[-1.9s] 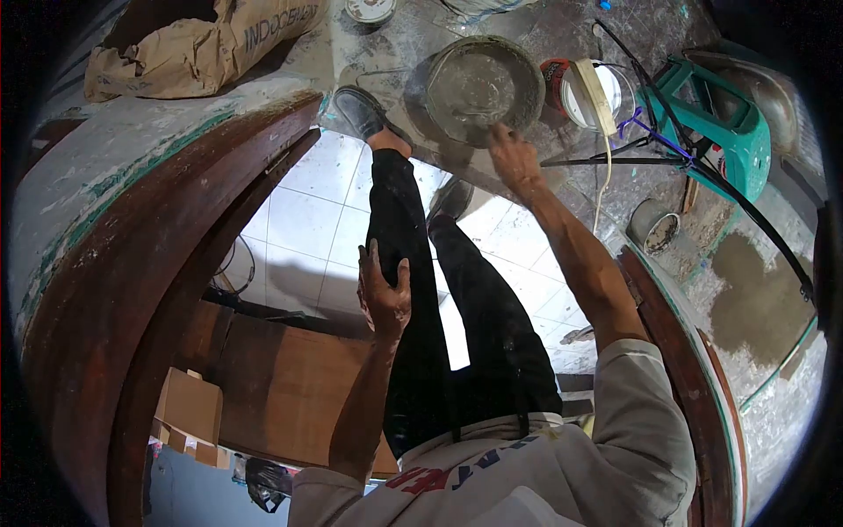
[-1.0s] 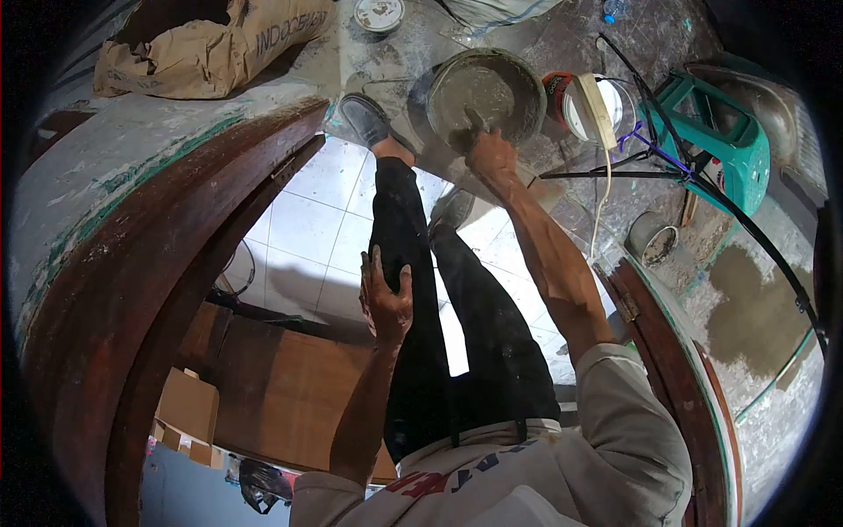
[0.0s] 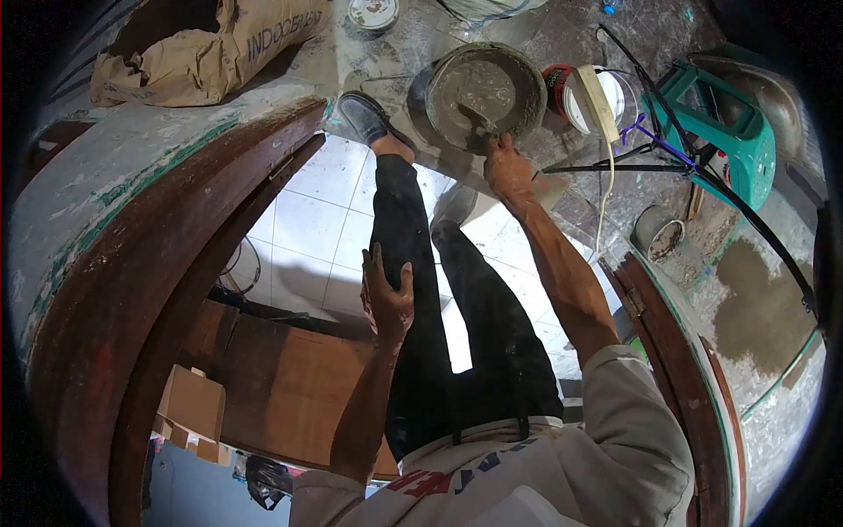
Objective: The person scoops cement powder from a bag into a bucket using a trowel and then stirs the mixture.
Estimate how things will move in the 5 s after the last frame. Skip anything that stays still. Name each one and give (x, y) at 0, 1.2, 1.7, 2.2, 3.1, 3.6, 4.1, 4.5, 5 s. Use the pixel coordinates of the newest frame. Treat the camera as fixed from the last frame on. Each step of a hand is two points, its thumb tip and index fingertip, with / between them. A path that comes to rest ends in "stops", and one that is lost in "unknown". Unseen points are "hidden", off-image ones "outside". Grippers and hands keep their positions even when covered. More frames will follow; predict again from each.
metal trowel with wooden handle: (479, 124) (468, 106) (499, 112) (499, 105) (487, 109) (461, 105) (486, 89) (452, 111) (474, 84)
right hand: (493, 158)/(493, 145) (477, 141)/(475, 126) (521, 145)/(516, 129) (504, 139)/(507, 132) (490, 119)/(498, 109) (467, 136)/(466, 123) (501, 119)/(501, 107) (469, 145)/(464, 129) (480, 116)/(482, 104)

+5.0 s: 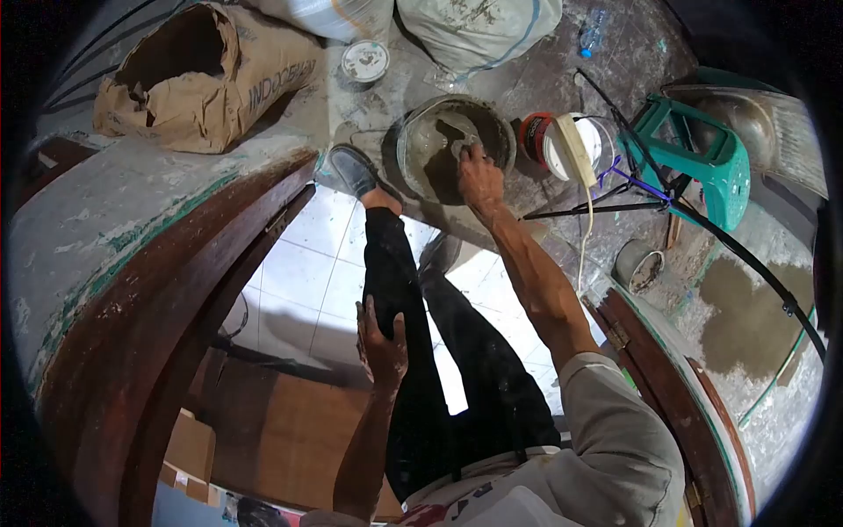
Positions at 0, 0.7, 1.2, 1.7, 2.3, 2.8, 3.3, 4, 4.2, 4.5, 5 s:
metal trowel with wooden handle: (460, 138) (465, 140) (457, 176) (439, 155) (428, 153) (457, 129) (435, 178) (458, 136) (472, 148) (457, 171) (475, 153)
right hand: (465, 170)/(467, 158) (475, 174)/(476, 163) (482, 214)/(480, 194) (450, 184)/(448, 169) (442, 193)/(444, 179) (461, 162)/(465, 149) (454, 218)/(452, 203) (483, 165)/(473, 150) (486, 180)/(486, 169) (455, 194)/(460, 194) (477, 171)/(487, 160)

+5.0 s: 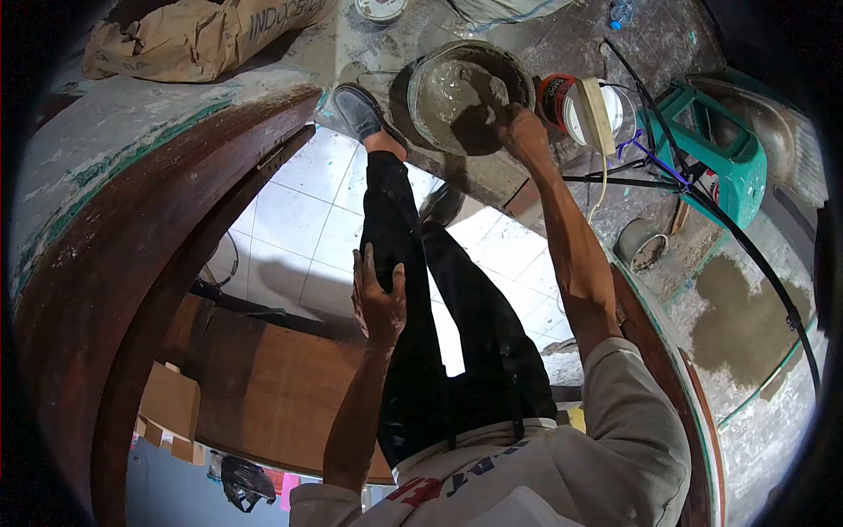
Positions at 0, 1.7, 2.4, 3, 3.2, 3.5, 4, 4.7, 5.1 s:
metal trowel with wooden handle: (493, 103) (520, 122) (547, 180) (550, 170) (587, 178) (524, 153) (503, 141) (523, 129) (490, 162)
right hand: (493, 121)/(504, 112) (543, 165)/(544, 143) (570, 202)/(568, 177) (584, 217)/(575, 192) (588, 211)/(590, 182) (550, 177)/(551, 178) (516, 173)/(518, 157) (523, 165)/(531, 153) (509, 200)/(508, 179)

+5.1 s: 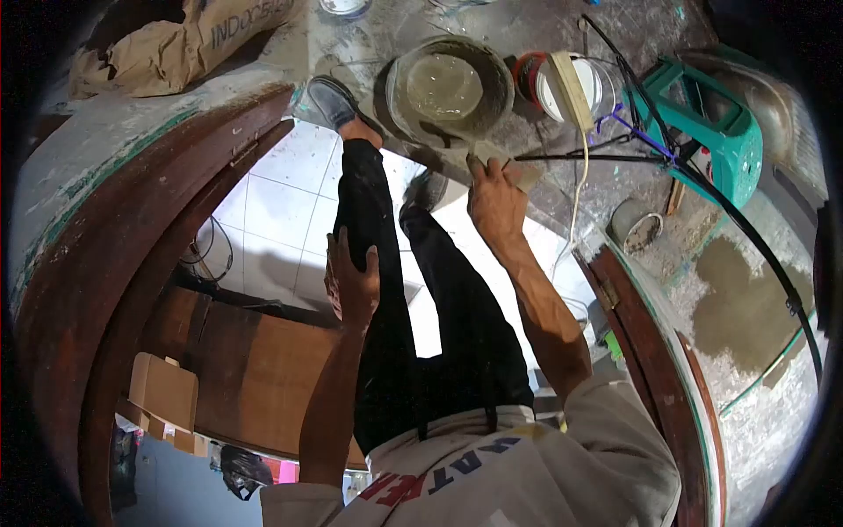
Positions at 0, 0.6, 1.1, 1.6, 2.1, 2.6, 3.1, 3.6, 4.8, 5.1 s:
metal trowel with wooden handle: (454, 142) (442, 130) (462, 104) (453, 98) (455, 106) (490, 88) outside (125, 24) (172, 44) (150, 26)
left hand: (374, 251)/(342, 230) (374, 249)/(342, 228) (372, 250)/(339, 231) (367, 251)/(335, 230) (364, 247)/(333, 230) (365, 253)/(335, 232) (348, 242)/(315, 220) (294, 213)/(267, 198) unknown
right hand: (475, 179)/(474, 157) (457, 173)/(459, 152) (473, 146)/(478, 130) (468, 155)/(475, 126) (467, 160)/(479, 134) (480, 155)/(498, 136) (372, 68)/(382, 12) (144, 26)/(154, 18) (182, 34)/(201, 26) (152, 24)/(174, 12)

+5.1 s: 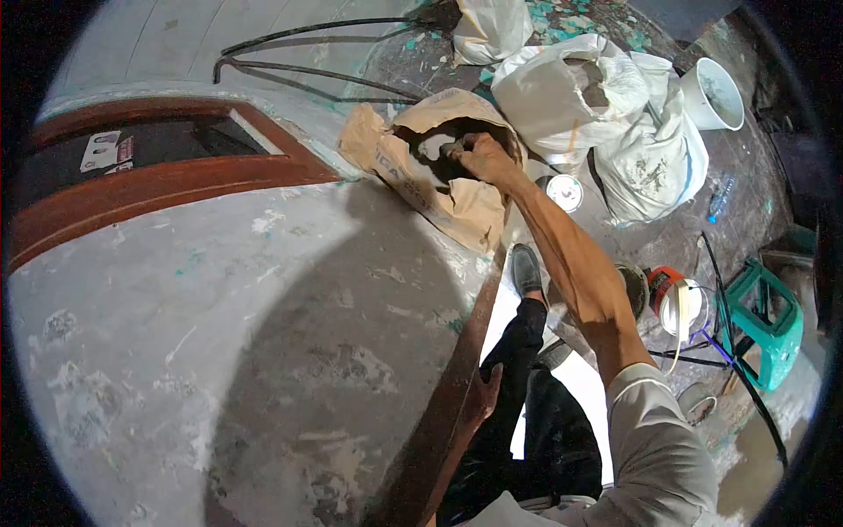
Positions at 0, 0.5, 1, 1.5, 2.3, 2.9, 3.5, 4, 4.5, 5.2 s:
metal trowel with wooden handle: (440, 149) (467, 147) (562, 213) (620, 324) (614, 320) (624, 325) (585, 254) (444, 159) (432, 166) (433, 157)
left hand: (501, 365)/(475, 347) (508, 374)/(483, 355) (513, 388)/(490, 367) (515, 400)/(501, 379) (519, 402)/(504, 382) (519, 400)/(505, 380) (524, 392)/(505, 370) (509, 367)/(483, 346) (494, 361)/(467, 349) (504, 357)/(477, 336)
right hand: (449, 154)/(461, 150) (491, 164)/(496, 158) (616, 272)/(609, 240) (628, 353)/(627, 342) (623, 335)/(625, 331) (626, 346)/(631, 336) (608, 328)/(618, 301) (460, 163)/(456, 145) (442, 185)/(445, 176) (447, 173)/(454, 174)

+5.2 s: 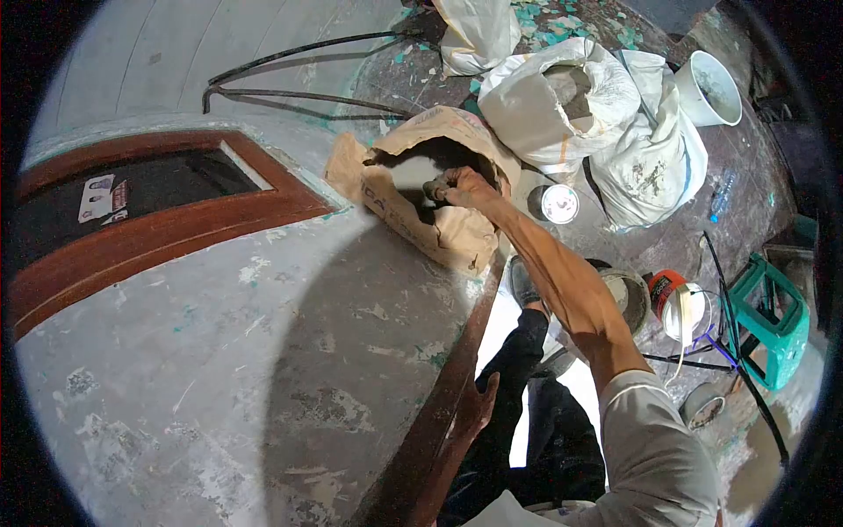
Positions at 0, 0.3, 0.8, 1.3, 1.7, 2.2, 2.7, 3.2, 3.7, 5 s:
metal trowel with wooden handle: (421, 179) (428, 176) (446, 174) (479, 200) (568, 253) (622, 339) (611, 328) (619, 327) (626, 329) (604, 324)
left hand: (499, 375)/(473, 355) (502, 379)/(478, 361) (508, 390)/(485, 370) (511, 399)/(489, 378) (519, 411)/(499, 390) (522, 419)/(508, 400) (524, 425)/(512, 405) stops
right hand: (435, 195)/(443, 195) (442, 183)/(454, 185) (468, 180)/(479, 186) (519, 222)/(525, 223) (610, 298)/(603, 276) (635, 368)/(634, 356) (621, 349)/(619, 342) (620, 345)/(627, 339) (625, 356)/(629, 346) (606, 351)/(612, 337)

